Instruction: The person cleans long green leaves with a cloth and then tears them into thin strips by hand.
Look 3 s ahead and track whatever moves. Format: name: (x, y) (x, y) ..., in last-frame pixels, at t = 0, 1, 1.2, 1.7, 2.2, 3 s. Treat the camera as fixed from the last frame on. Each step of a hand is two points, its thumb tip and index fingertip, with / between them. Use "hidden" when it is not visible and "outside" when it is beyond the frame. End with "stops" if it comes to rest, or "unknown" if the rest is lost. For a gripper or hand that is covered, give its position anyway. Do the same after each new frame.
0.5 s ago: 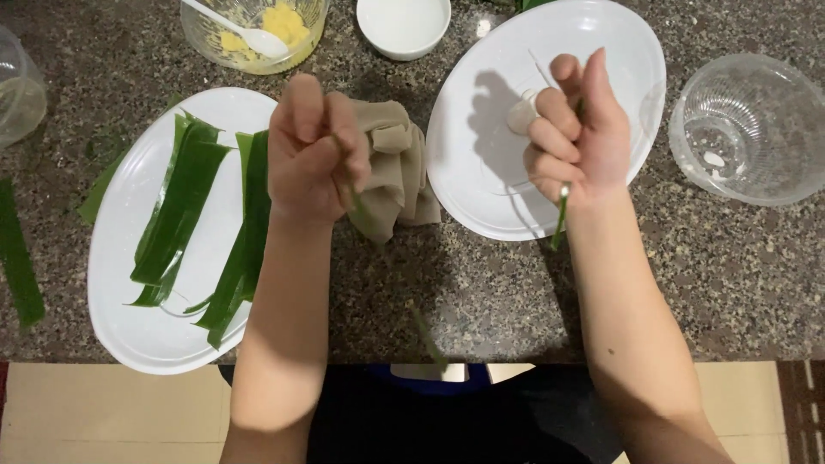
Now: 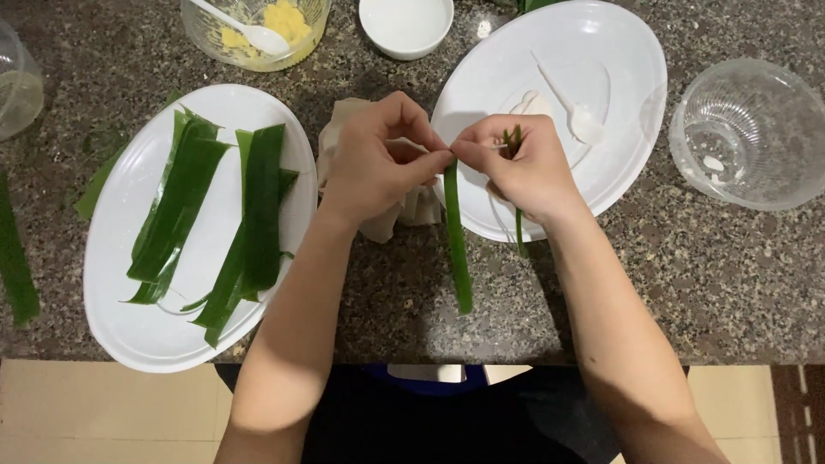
long green leaf strip: (456, 235) (463, 220) (443, 153) (285, 260) (458, 202) (460, 217)
bunch of thin green leaf strips: (516, 183) (512, 180) (524, 180) (547, 177) (519, 172) (501, 175)
left hand: (452, 155)/(430, 141) (455, 154)/(404, 155) (378, 121)/(333, 133) (268, 111)/(250, 133) (441, 146)/(414, 143) (444, 151)/(418, 146)
right hand: (451, 143)/(460, 153) (463, 135)/(472, 148) (491, 116)/(495, 128) (541, 87)/(559, 102) (507, 89)/(500, 94) (454, 145)/(448, 143)

